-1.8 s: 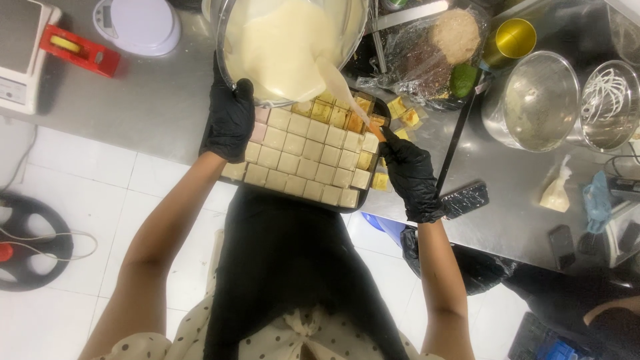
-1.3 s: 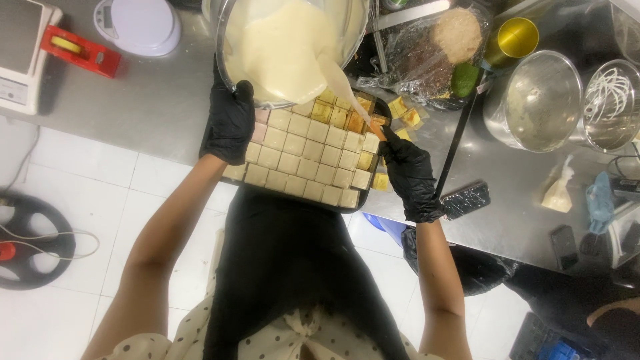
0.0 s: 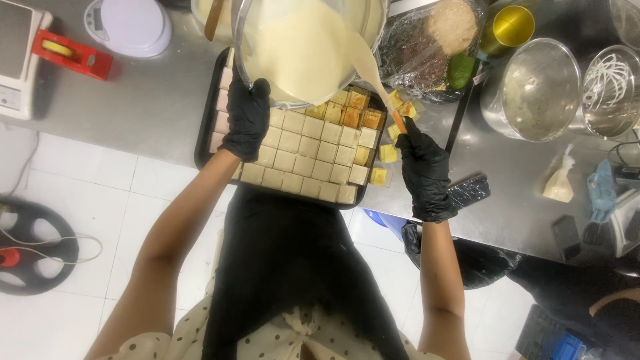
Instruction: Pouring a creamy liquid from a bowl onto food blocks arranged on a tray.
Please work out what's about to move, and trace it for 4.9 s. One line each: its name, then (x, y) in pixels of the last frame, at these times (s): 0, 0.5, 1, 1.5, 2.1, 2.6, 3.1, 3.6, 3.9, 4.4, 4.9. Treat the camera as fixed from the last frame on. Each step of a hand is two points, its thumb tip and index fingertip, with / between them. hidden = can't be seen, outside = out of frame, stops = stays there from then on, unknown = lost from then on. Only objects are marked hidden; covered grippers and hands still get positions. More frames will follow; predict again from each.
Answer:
large steel mixing bowl of cream: (310, 38) (316, 40) (316, 38) (315, 40) (307, 35) (307, 30) (316, 17) stops
spatula with orange handle: (377, 83) (364, 104) (365, 97) (370, 96) (373, 94) (372, 90) (379, 54) (371, 75) (369, 76) (372, 75) (372, 81)
left hand: (268, 81)/(254, 59) (272, 82)/(246, 50) (271, 82)/(246, 49) (272, 81)/(250, 50) (264, 69)/(260, 66) (263, 56)/(262, 60) (272, 47)/(239, 10) (272, 48)/(242, 13) stops
right hand: (401, 142)/(405, 121) (397, 158)/(397, 139) (392, 151)/(392, 132) (398, 154)/(399, 134) (402, 152)/(400, 135) (401, 149)/(399, 133) (402, 117)/(407, 95) (400, 130)/(403, 109) (392, 129)/(394, 111) (399, 130)/(401, 112) (400, 138)/(400, 117)

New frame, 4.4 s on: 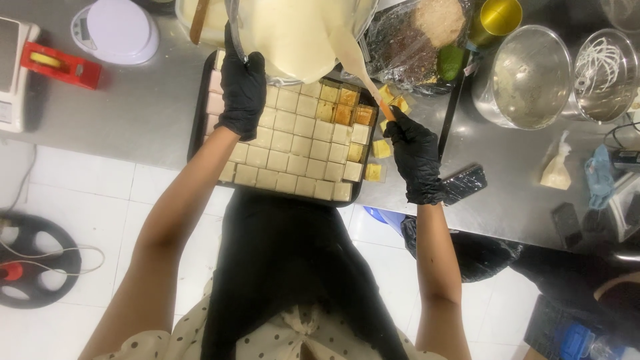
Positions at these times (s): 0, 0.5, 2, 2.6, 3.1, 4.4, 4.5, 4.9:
large steel mixing bowl of cream: (302, 22) (300, 21) (313, 17) (337, 19) (335, 21) stops
spatula with orange handle: (361, 73) (361, 79) (374, 71) (378, 82) (382, 77) (385, 82) stops
left hand: (261, 52)/(230, 21) (260, 54)/(229, 22) (273, 47)/(254, 20) (290, 57)/(256, 19) (290, 53)/(253, 16) (287, 47)/(261, 14) stops
right hand: (391, 127)/(392, 109) (392, 135)/(392, 114) (399, 127)/(401, 107) (407, 133)/(407, 116) (406, 130)/(408, 111) (412, 141)/(412, 120) stops

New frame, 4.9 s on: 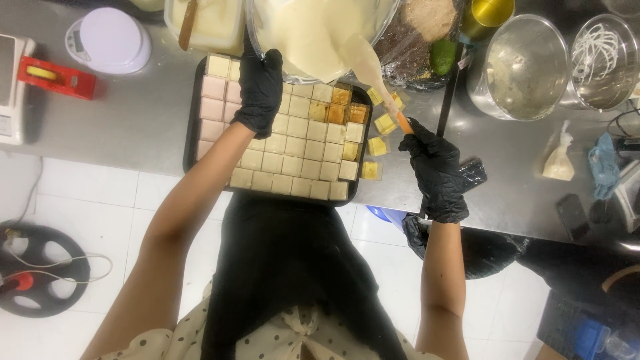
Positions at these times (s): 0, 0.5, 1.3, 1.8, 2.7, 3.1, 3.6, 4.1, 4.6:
large steel mixing bowl of cream: (321, 22) (319, 30) (323, 40) (329, 40) (327, 39) (324, 36) (357, 36) (375, 40) (374, 41)
spatula with orange handle: (377, 84) (386, 77) (375, 94) (372, 101) (375, 100) (382, 96) (407, 75) (394, 104) (403, 96)
left hand: (280, 49)/(256, 21) (274, 67)/(265, 60) (275, 83)/(251, 54) (279, 83)/(256, 51) (278, 79)/(250, 48) (275, 65)/(269, 53) (303, 66)/(284, 35) (313, 74)/(288, 35) (315, 80)/(286, 39)
right hand: (408, 141)/(408, 122) (412, 139)/(414, 116) (409, 146)/(410, 127) (405, 151)/(407, 132) (405, 153)/(407, 134) (411, 153)/(409, 134) (428, 136)/(432, 114) (421, 156)/(422, 137) (424, 152)/(431, 133)

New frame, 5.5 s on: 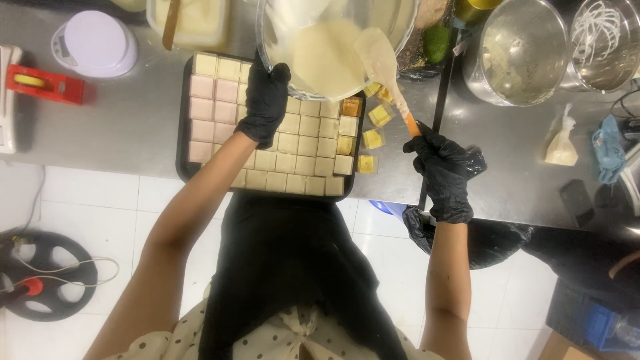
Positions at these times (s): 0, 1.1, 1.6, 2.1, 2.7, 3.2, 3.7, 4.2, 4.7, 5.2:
large steel mixing bowl of cream: (337, 32) (342, 18) (342, 19) (342, 18) (343, 17) (336, 17) (336, 18) (372, 28) stops
spatula with orange handle: (390, 83) (377, 75) (389, 61) (386, 78) (390, 84) (394, 76) (388, 80) (405, 75) (406, 93) (395, 94)
left hand: (285, 65)/(279, 46) (295, 51)/(261, 12) (295, 51)/(260, 11) (295, 52)/(261, 14) (296, 48)/(263, 12) (291, 46)/(267, 16) (289, 52)/(280, 26) (313, 72)/(286, 32) stops
right hand: (414, 141)/(413, 125) (405, 124)/(405, 108) (414, 114)/(416, 94) (412, 130)/(414, 112) (418, 137)/(419, 118) (416, 132)/(414, 118) (414, 137)/(412, 122) (427, 131)/(431, 116) (432, 144)/(434, 128) (417, 149)/(421, 129)

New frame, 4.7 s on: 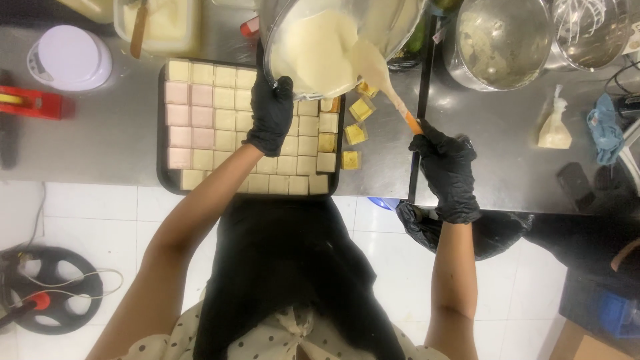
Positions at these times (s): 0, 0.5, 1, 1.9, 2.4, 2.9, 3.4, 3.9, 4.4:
large steel mixing bowl of cream: (343, 30) (343, 30) (340, 31) (337, 31) (341, 33) (353, 51) (371, 84) (374, 89) (364, 88)
spatula with orange handle: (386, 88) (377, 90) (383, 86) (376, 97) (388, 101) (399, 110) (391, 137) (401, 147) (387, 151)
left hand: (288, 74)/(259, 41) (290, 78)/(258, 41) (289, 75)/(258, 41) (290, 71)/(260, 38) (296, 70)/(278, 40) (300, 96)/(298, 84) (316, 134)/(291, 100) (315, 137)/(290, 104) (308, 137)/(285, 109)
right hand: (417, 137)/(418, 121) (404, 143)/(406, 123) (410, 137)/(412, 119) (402, 149)/(402, 130) (409, 156)/(411, 137) (422, 175)/(420, 153) (413, 188)/(411, 175) (426, 204)/(428, 183) (412, 203)/(413, 187)

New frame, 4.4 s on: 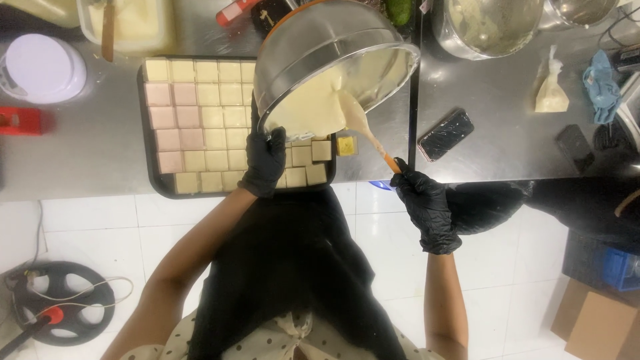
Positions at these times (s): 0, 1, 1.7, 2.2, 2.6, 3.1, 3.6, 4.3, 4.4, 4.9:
large steel mixing bowl of cream: (335, 68) (287, 65) (263, 48) (302, 45) (316, 44) (311, 51) (287, 47) stops
spatula with orange handle: (367, 132) (338, 126) (331, 138) (348, 153) (330, 151) (351, 79) (328, 101) (327, 98) (326, 102) (333, 100)
left hand: (282, 125)/(256, 98) (246, 132)/(221, 110) (230, 111)/(231, 110) (256, 109)/(258, 98) (266, 106)/(243, 70) (268, 110)/(245, 86) (248, 111)/(217, 86) (244, 113)/(212, 89) (244, 113)/(210, 90) (248, 111)/(218, 90)
right hand: (396, 184)/(396, 167) (388, 172)/(378, 152) (383, 179)/(367, 171) (395, 186)/(379, 183) (383, 178)/(372, 168) (383, 130)/(381, 108) (365, 142)/(359, 124) (366, 144)/(364, 125) (365, 148)/(363, 128) (369, 148)/(369, 130)

